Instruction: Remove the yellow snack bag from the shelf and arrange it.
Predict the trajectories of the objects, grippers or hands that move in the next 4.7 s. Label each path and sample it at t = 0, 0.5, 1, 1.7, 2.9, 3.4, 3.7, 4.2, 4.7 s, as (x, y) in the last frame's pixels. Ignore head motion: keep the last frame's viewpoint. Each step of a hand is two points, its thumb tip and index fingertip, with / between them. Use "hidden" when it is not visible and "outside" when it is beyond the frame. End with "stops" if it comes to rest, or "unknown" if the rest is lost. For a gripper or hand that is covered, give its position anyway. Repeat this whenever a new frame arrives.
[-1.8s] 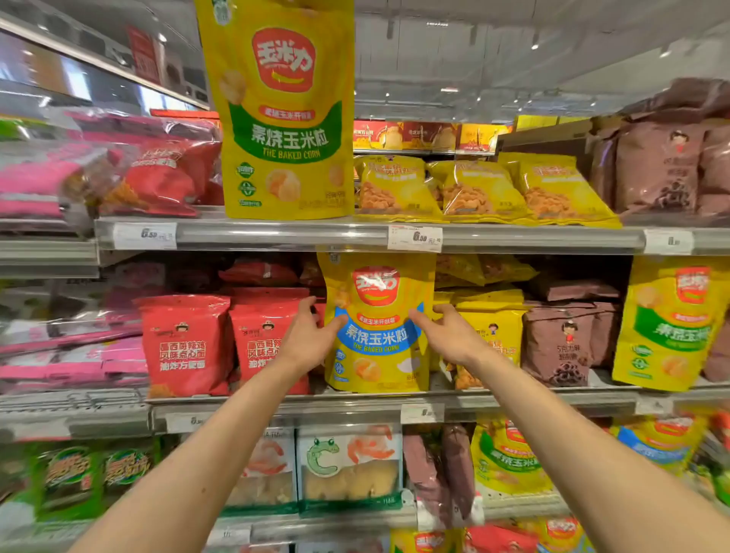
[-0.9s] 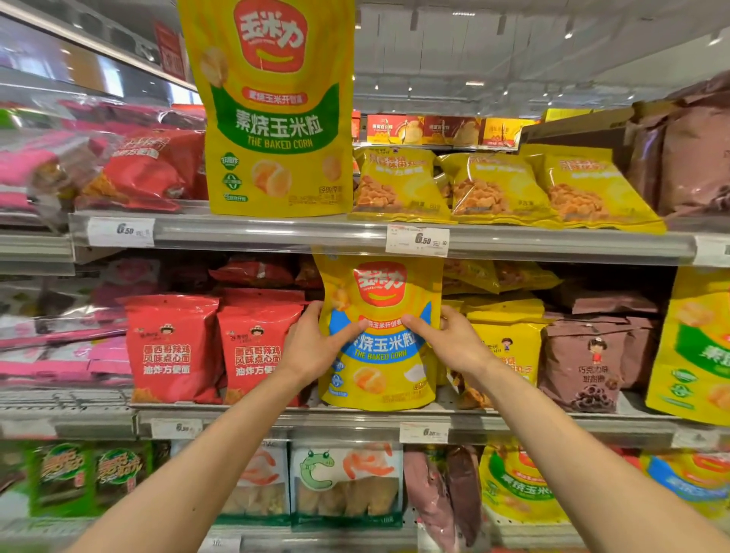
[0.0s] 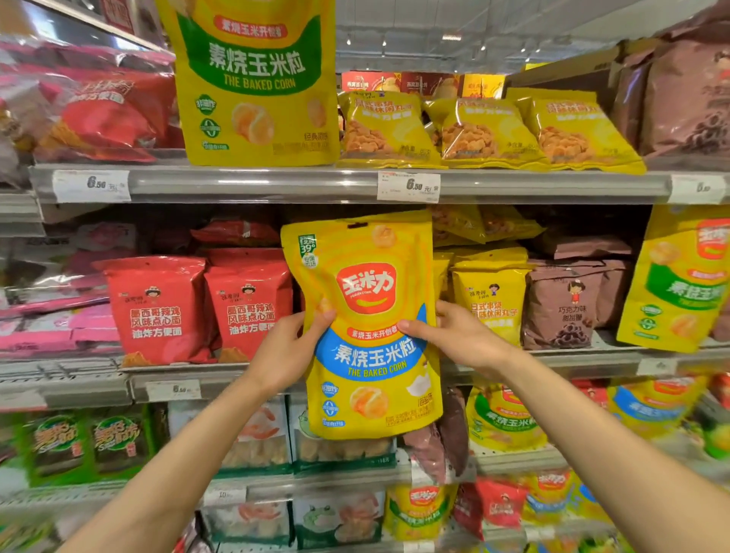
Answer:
yellow corn pouch with blue band: (370, 328) (432, 395) (596, 424) (650, 448) (684, 446) (693, 443) (691, 437) (681, 434) (688, 434)
small red snack bag: (363, 265) (363, 265) (363, 265) (363, 265) (363, 265) (561, 407) (562, 411) (555, 419) (543, 450)
left hand: (332, 310)/(344, 327) (396, 382)/(395, 414) (574, 424)/(562, 447) (660, 461)/(647, 446) (624, 453)/(599, 434) (602, 408)/(572, 409) (599, 408)/(575, 410) (615, 418)/(585, 416) (616, 442)/(588, 438)
right hand: (402, 322)/(397, 309) (473, 401)/(460, 381) (642, 434)/(614, 405) (690, 458)/(658, 428) (717, 462)/(698, 444) (722, 457)/(710, 441) (720, 450)/(708, 435) (710, 446)/(696, 432) (719, 446)/(702, 434)

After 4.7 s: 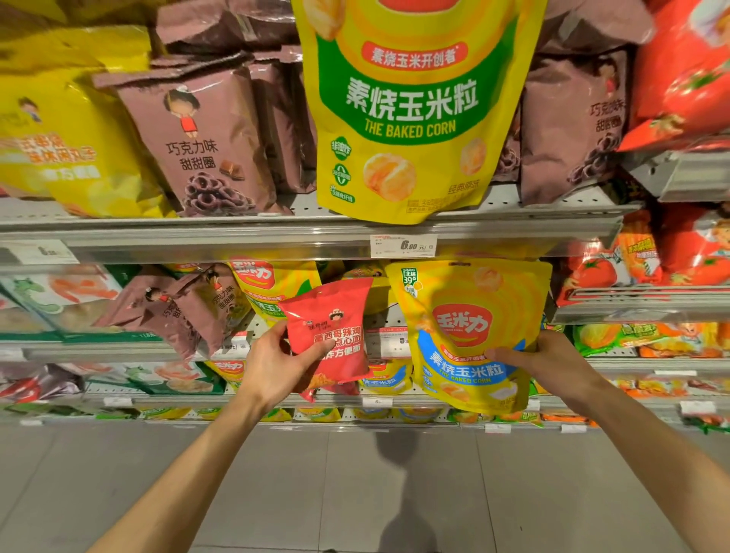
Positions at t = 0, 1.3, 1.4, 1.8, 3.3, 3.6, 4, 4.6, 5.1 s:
yellow corn pouch with blue band: (469, 335) (469, 319) (469, 315) (475, 350) (489, 364) (490, 358) (490, 351) (503, 353) (467, 357)
small red snack bag: (330, 336) (426, 376) (427, 379) (374, 356) (386, 317) (384, 310) (385, 307) (393, 330) (341, 377)
small yellow snack bag: hidden hidden hidden (364, 288) (365, 278) (360, 274) (355, 278) (366, 283) (341, 306)
left hand: (333, 341)/(313, 333) (415, 380)/(406, 352) (414, 380)/(407, 354) (372, 364)/(363, 345) (392, 308)/(366, 325) (390, 303)/(372, 310) (386, 302)/(365, 311) (398, 319)/(383, 332) (349, 365)/(336, 366)
right hand: (489, 353)/(489, 336) (461, 363)/(456, 347) (462, 366)/(455, 352) (484, 359)/(483, 341) (501, 373)/(503, 353) (505, 372)/(509, 353) (505, 365)/(510, 349) (516, 363)/(520, 346) (481, 368)/(486, 347)

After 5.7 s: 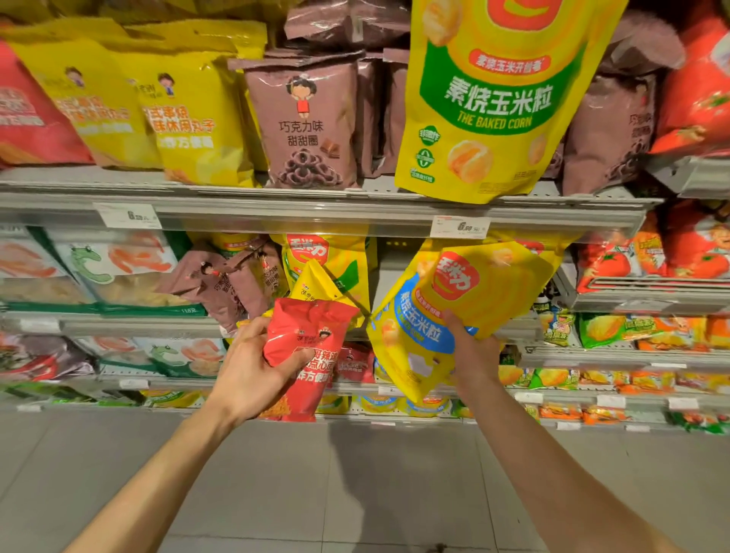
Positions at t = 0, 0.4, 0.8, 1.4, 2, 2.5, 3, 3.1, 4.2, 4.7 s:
yellow corn pouch with blue band: (447, 303) (439, 297) (417, 279) (405, 271) (400, 262) (405, 263) (418, 267) (419, 266) (435, 258) (435, 258)
small red snack bag: (306, 355) (310, 359) (321, 359) (320, 358) (338, 348) (342, 347) (344, 342) (345, 340) (349, 339) (354, 346)
small yellow snack bag: (316, 286) (324, 290) (336, 289) (338, 287) (355, 281) (359, 280) (361, 277) (363, 274) (370, 256) (372, 257)
left hand: (312, 349)/(298, 340) (318, 350)/(307, 339) (326, 349)/(317, 339) (328, 347)/(318, 334) (347, 336)/(338, 321) (350, 336)/(337, 321) (352, 332)/(337, 315) (353, 332)/(341, 314) (355, 328)/(344, 305) (362, 343)/(352, 326)
right hand: (446, 309)/(461, 316) (442, 298)/(455, 303) (406, 292)/(420, 290) (410, 274)/(419, 272) (412, 260)/(423, 271) (416, 256)/(431, 248) (438, 277)/(437, 267) (435, 277)/(438, 265) (387, 298)/(377, 310) (381, 296)/(376, 304)

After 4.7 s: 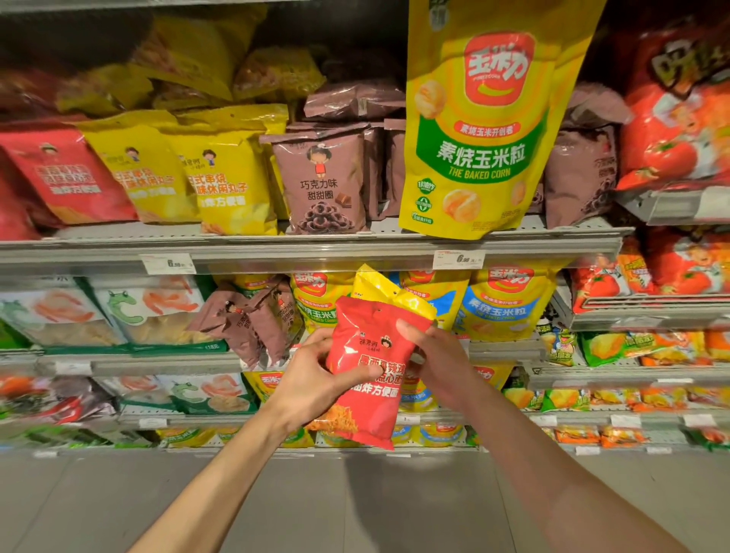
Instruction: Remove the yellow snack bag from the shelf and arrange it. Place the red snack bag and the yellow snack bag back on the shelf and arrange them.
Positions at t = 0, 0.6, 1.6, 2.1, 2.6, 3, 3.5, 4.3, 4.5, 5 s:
small red snack bag: (371, 371) (401, 379) (398, 205) (237, 204) (32, 172) (16, 183) (36, 180) outside outside (13, 180)
small yellow snack bag: (384, 291) (370, 291) (265, 199) (82, 196) outside outside outside (59, 167) (84, 161) (100, 177)
left hand: (379, 367)/(369, 352) (362, 333)/(357, 320) (262, 191)/(251, 180) (42, 180)/(59, 182) outside outside outside (21, 164)/(34, 152) (47, 173)/(34, 141) (45, 198)/(23, 154)
right hand: (392, 324)/(388, 333) (400, 314)/(399, 325) (412, 105)/(404, 129) (232, 109)/(245, 132) (40, 102)/(57, 117) outside/(79, 128) (35, 166)/(82, 147) (61, 152)/(71, 126) (91, 150)/(101, 125) (94, 163)/(126, 83)

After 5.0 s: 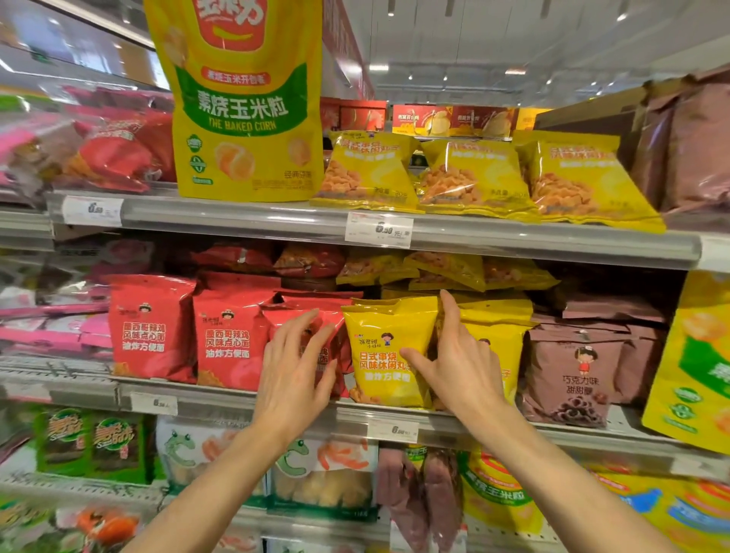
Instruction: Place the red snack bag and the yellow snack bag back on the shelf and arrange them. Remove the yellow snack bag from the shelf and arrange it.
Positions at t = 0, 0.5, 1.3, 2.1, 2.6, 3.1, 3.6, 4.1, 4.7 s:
yellow corn pouch with green band: (242, 85) (242, 85) (242, 85) (242, 85) (242, 85) (243, 83) (167, 4) (193, 159) (410, 494)
left hand: (329, 364)/(327, 326) (326, 361)/(328, 316) (316, 368)/(321, 326) (236, 205)/(226, 175) (185, 86)/(148, 64) (209, 112)/(202, 96) (124, 37)/(107, 15) (129, 192)/(144, 180) outside/(355, 506)
right hand: (401, 345)/(447, 287) (369, 370)/(377, 316) (368, 376)/(383, 328) (330, 240)/(332, 229) (298, 90)/(318, 85) (279, 99)/(303, 94) (222, 20)/(247, 23) (251, 173)/(275, 170) (481, 536)/(493, 517)

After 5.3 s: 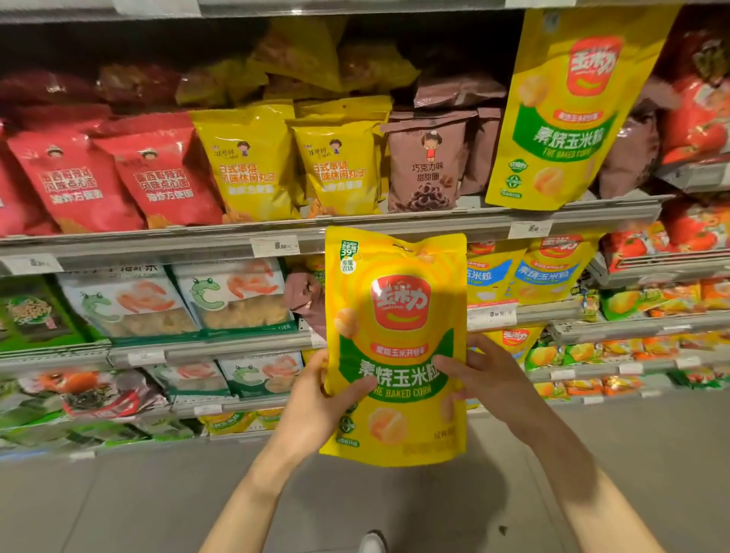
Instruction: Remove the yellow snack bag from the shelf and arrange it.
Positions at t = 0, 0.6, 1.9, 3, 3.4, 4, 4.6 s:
yellow corn pouch with green band: (396, 348) (401, 308) (401, 304) (420, 306) (410, 303) stops
brown chocolate snack bag: (305, 299) (305, 299) (295, 303) (345, 291) stops
brown chocolate snack bag: (337, 297) (337, 297) (337, 297) (364, 309) (360, 313) stops
left hand: (373, 381)/(360, 358) (378, 332)/(365, 306) (296, 304)/(282, 308) (354, 282)/(337, 294) (349, 283)/(333, 290) (369, 303)/(312, 288) (368, 303)/(327, 292)
right hand: (437, 360)/(444, 353) (420, 319)/(417, 304) (407, 319)/(414, 302) (432, 318)/(434, 309) (418, 311)/(423, 301) stops

